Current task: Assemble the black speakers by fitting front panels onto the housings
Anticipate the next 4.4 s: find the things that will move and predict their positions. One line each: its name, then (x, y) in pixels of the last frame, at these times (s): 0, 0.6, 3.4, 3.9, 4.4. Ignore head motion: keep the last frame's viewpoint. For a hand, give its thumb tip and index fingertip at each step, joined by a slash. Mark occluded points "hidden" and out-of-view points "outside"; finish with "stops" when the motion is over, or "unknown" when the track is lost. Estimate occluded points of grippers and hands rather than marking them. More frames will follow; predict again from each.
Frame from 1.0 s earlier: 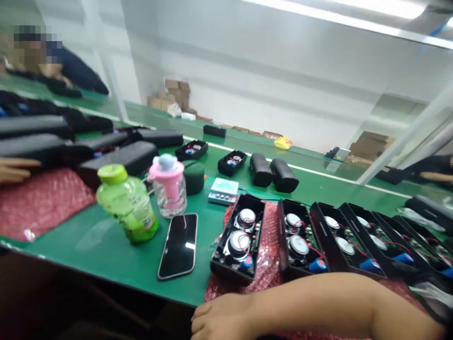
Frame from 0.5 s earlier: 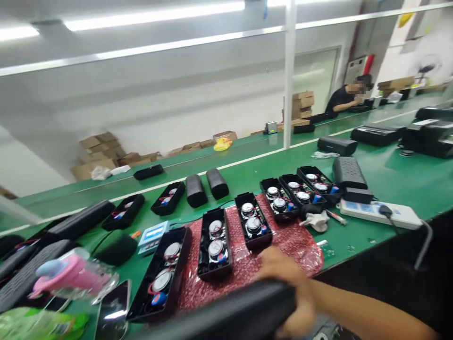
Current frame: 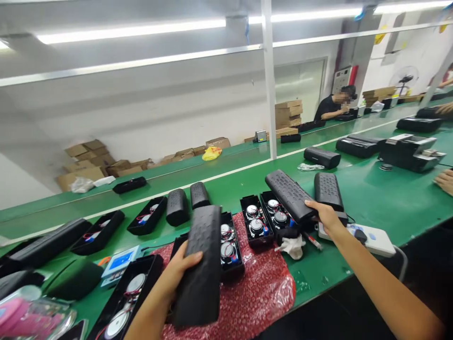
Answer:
black patterned front panel: (200, 267) (219, 237) stops
black patterned front panel: (290, 196) (274, 198) (236, 209) stops
left hand: (212, 242)/(208, 233) (226, 232)/(209, 217) outside outside unknown
right hand: (305, 203)/(305, 205) (291, 191)/(293, 196) unknown

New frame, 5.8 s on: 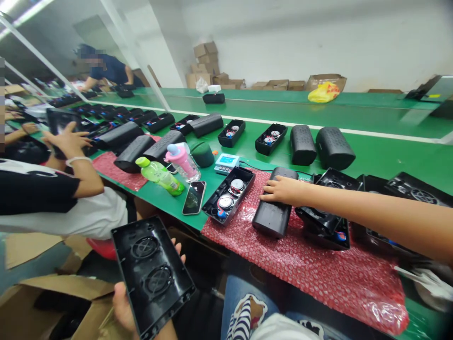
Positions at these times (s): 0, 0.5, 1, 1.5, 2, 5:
black patterned front panel: (152, 274) (174, 263) (192, 259) (227, 190) (228, 197) hidden
left hand: (114, 291)/(149, 244) (139, 275)/(170, 239) (153, 280)/(184, 245) (205, 212)/(191, 198) (234, 221)/(195, 210) unknown
right hand: (280, 200)/(261, 198) (285, 202)/(260, 199) (232, 227)/(221, 216) (225, 200)/(207, 178) (239, 200)/(212, 193) (342, 289)/(313, 260)

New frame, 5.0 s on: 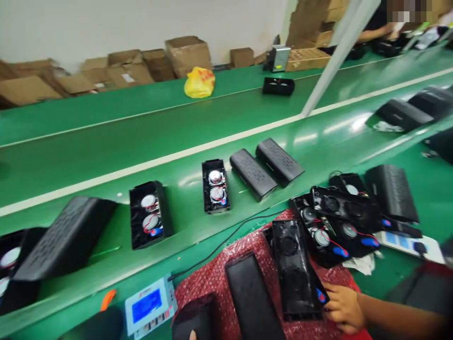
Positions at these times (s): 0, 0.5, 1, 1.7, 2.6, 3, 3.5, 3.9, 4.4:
black patterned front panel: (294, 267) (294, 267) (294, 267) (288, 257) (290, 255) (290, 256) (289, 255) (288, 262) (291, 261)
black patterned front panel: (253, 297) (253, 297) (253, 297) (249, 303) (255, 306) (256, 307) (257, 309) stops
black speaker housing with drivers: (304, 276) (304, 276) (304, 276) (304, 276) (304, 276) (304, 276) (304, 276) (292, 272) (297, 269)
right hand: (343, 323)/(318, 322) (336, 323)/(321, 318) (341, 329)/(323, 319) (316, 268)/(314, 270) (291, 274)/(304, 237) (289, 283)/(304, 242) (288, 280)/(301, 241) (288, 287)/(288, 249) (339, 221)/(334, 193)

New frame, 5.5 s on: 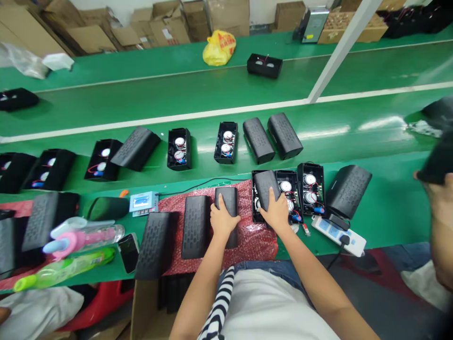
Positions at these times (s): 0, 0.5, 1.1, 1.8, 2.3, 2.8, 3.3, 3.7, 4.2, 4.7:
right hand: (261, 208)/(273, 189) (254, 202)/(268, 189) (253, 201)/(267, 190) (254, 201)/(268, 188) (254, 201)/(267, 189) (253, 201)/(268, 188) (253, 201)/(267, 188) (253, 201)/(267, 188) (254, 201)/(268, 188) (250, 199)/(266, 180)

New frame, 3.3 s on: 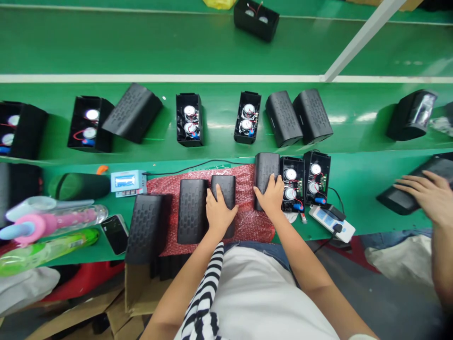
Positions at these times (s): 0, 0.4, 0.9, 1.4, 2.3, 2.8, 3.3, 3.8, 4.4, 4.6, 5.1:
black patterned front panel: (267, 179) (267, 179) (266, 178) (265, 178) (255, 209) (257, 212) (256, 206) stops
black speaker housing with drivers: (267, 184) (267, 184) (265, 183) (264, 182) (254, 214) (256, 216) (255, 209) stops
black speaker housing with drivers: (189, 119) (189, 119) (189, 119) (189, 119) (189, 119) (189, 119) (203, 95) (220, 134) (235, 110) (330, 112) (409, 177)
black speaker housing with drivers: (247, 117) (247, 117) (247, 117) (247, 117) (247, 117) (247, 117) (262, 99) (268, 135) (297, 123) (406, 135) (425, 187)
left hand: (236, 205)/(216, 185) (236, 204)/(216, 185) (237, 204)/(217, 184) (238, 203)/(217, 182) (233, 203)/(219, 187) (222, 185)/(213, 172) (219, 127)/(201, 108) (214, 162)/(222, 138) (227, 151)/(223, 121) (280, 150)/(262, 113) (373, 192)/(361, 168)
right hand: (256, 187)/(272, 175) (256, 188)/(272, 175) (257, 188)/(273, 175) (253, 185)/(272, 166) (248, 201)/(258, 185) (250, 181)/(259, 169) (250, 117)/(273, 105) (252, 156)/(272, 137) (272, 139)/(295, 126) (340, 147)/(375, 135) (376, 181)/(414, 179)

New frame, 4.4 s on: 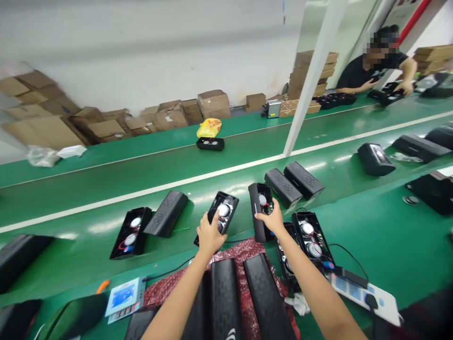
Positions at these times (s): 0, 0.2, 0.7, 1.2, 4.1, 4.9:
black speaker housing with drivers: (219, 217) (250, 214) (346, 220) (352, 241) (347, 237) (347, 237)
black speaker housing with drivers: (262, 212) (312, 209) (384, 225) (374, 231) stops
black patterned front panel: hidden hidden hidden hidden outside (205, 319)
black patterned front panel: hidden hidden hidden hidden outside (253, 289)
left hand: (224, 235)/(218, 211) (264, 227)/(243, 202) (375, 241)/(347, 218) (378, 289)/(362, 257) outside (213, 297)/(191, 290)
right hand: (257, 215)/(273, 199) (308, 213)/(330, 196) (372, 227)/(401, 217) (360, 223)/(371, 213) outside (267, 327)/(266, 280)

